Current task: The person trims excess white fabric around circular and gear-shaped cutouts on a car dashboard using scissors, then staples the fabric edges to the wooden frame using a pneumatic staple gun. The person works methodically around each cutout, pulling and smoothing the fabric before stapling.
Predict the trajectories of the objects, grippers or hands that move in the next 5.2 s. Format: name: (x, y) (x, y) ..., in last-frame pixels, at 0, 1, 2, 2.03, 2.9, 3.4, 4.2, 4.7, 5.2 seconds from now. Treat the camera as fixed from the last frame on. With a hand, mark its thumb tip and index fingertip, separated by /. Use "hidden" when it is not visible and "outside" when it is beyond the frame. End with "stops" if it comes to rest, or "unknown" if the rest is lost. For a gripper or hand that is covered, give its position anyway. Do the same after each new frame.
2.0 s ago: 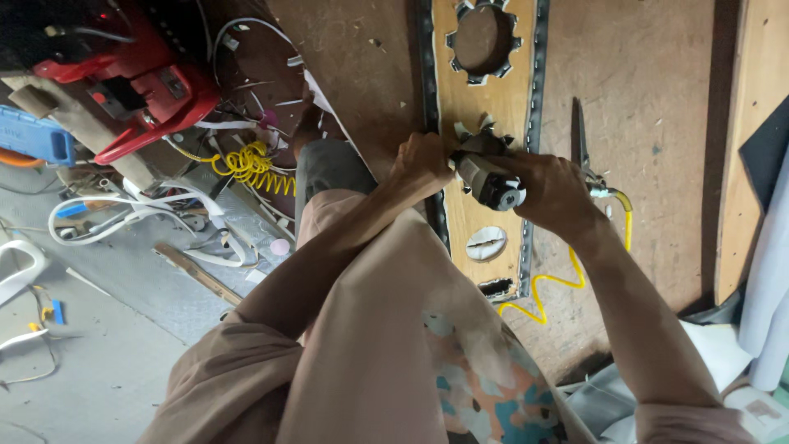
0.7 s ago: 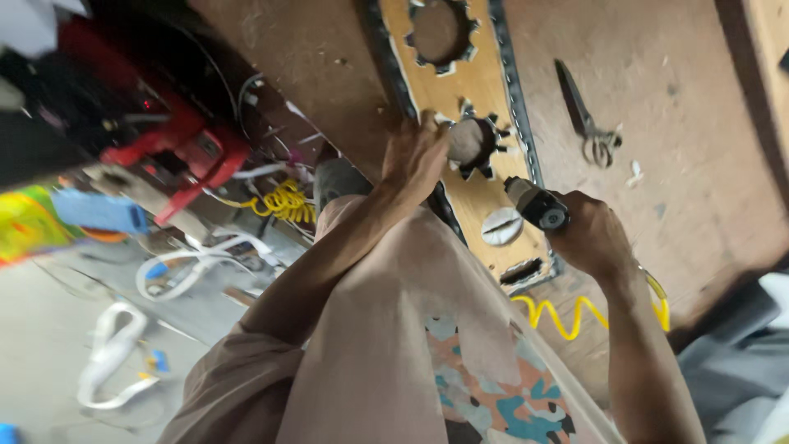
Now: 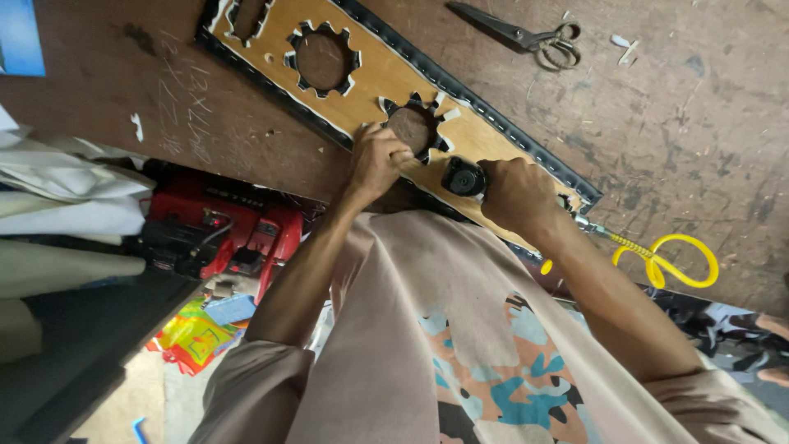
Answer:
pneumatic staple gun: (475, 180) (470, 121) (417, 178) (416, 179) (413, 168) (409, 176) (673, 199) (691, 130) (702, 133)
left hand: (414, 154)/(408, 154) (400, 171)/(407, 148) (388, 173)/(400, 148) (387, 173)/(400, 148) (387, 177)/(393, 160) (386, 176)/(394, 160) (361, 167)/(356, 160) (360, 171)/(356, 167) (395, 115)/(399, 88)
right hand: (492, 191)/(478, 178) (486, 191)/(479, 164) (399, 201)/(409, 200) (399, 200)/(409, 199) (396, 181)/(407, 175) (395, 191)/(403, 187) (634, 236)/(647, 227) (641, 156)/(672, 140) (623, 96)/(621, 93)

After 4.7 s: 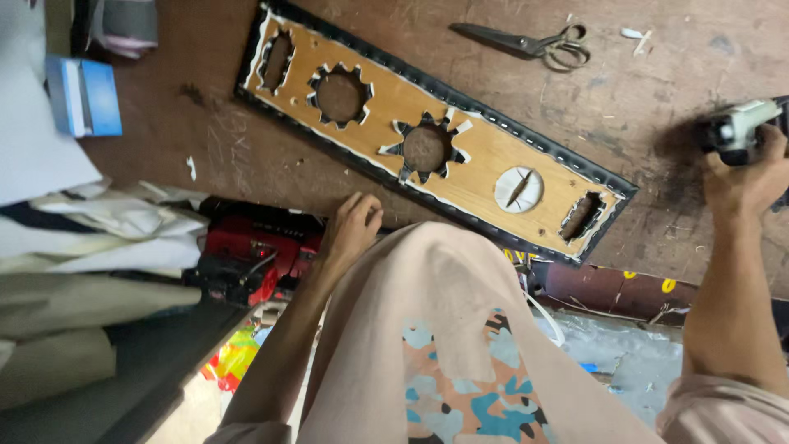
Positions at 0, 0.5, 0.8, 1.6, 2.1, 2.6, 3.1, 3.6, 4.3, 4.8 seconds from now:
pneumatic staple gun: (742, 130) (705, 150) stops
large metal scissors: (528, 46) (528, 46) (502, 41) (558, 143) (496, 164) (481, 158) (489, 156) (484, 149) (481, 141) (469, 135)
left hand: (379, 212)/(375, 208) (404, 157)/(403, 133) (427, 130)/(449, 128) (438, 112)/(442, 105) (444, 106)/(447, 100) (443, 112)/(446, 106) (430, 92)/(443, 86) (421, 100)/(425, 101) (421, 106)/(430, 106) (421, 112)/(430, 105)
right hand: (708, 153)/(750, 130) (664, 94)/(663, 90) (534, 64)/(530, 22) (586, 151)/(571, 147) (505, 213)/(516, 196) (490, 203)/(498, 191) (502, 201)/(509, 187) (497, 191)/(507, 173) (497, 176)/(505, 160) (492, 166)/(499, 152)

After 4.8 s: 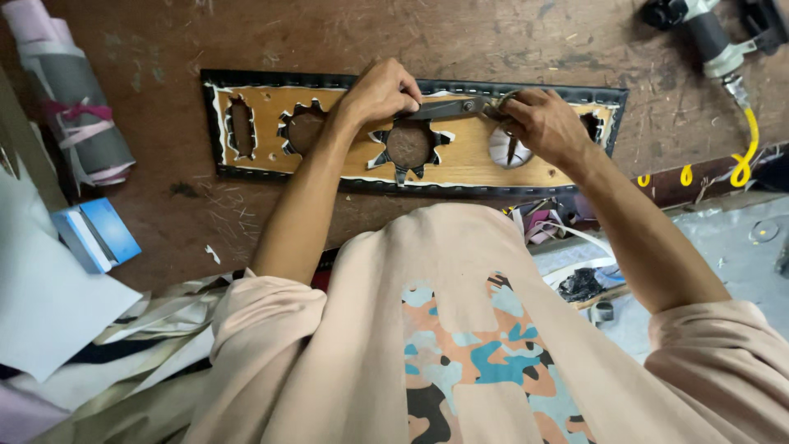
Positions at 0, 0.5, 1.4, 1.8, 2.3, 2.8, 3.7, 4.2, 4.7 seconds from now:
large metal scissors: (469, 107) (475, 96) (453, 95) (447, 82) (406, 80) (398, 94) (510, 105) (523, 134) (563, 146)
wooden dashboard panel with cutouts and black trim: (407, 138) (407, 138) (407, 138) (407, 138) (407, 138) (407, 138) (407, 138) (407, 138) (426, 124)
left hand: (414, 108)/(420, 98) (393, 116)/(394, 108) (400, 105)/(403, 103) (370, 131)/(360, 132) (376, 139)/(373, 133) (376, 144)/(376, 139) (374, 156)/(376, 142) (397, 153)/(409, 127) (423, 121)/(441, 61)
right hand: (502, 127)/(503, 110) (519, 111)/(515, 93) (492, 101)/(487, 88) (495, 73)/(485, 64) (452, 42)/(438, 31) (439, 41)/(418, 46) (540, 135)/(538, 115) (546, 173)/(551, 157) (555, 188)/(565, 177)

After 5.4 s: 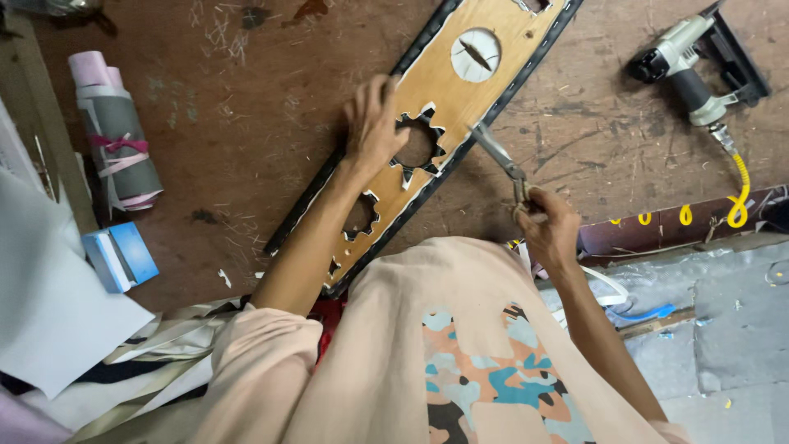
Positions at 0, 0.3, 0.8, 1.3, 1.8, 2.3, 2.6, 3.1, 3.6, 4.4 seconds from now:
large metal scissors: (509, 168) (488, 155) (464, 148) (504, 166) (488, 188) (487, 185) (490, 184) (517, 189) (516, 180) (489, 105)
wooden dashboard panel with cutouts and black trim: (417, 141) (421, 159) (421, 159) (421, 159) (421, 159) (421, 159) (421, 159) (398, 155) (378, 171) (387, 170)
left hand: (406, 133)/(397, 81) (424, 120)/(427, 114) (428, 124)/(432, 119) (433, 132)/(444, 127) (446, 139)/(455, 144) (457, 146)/(465, 141) (463, 124)/(466, 122) (433, 198)/(425, 179) (432, 180)/(420, 175) (435, 187)/(429, 183)
right hand: (519, 209)/(530, 192) (510, 196)/(516, 177) (491, 178)/(494, 172) (523, 206)/(530, 196) (504, 231)/(510, 216) (492, 224)/(498, 217) (499, 227)/(503, 217) (534, 223)/(544, 209) (522, 192)/(524, 170) (450, 162)/(444, 148)

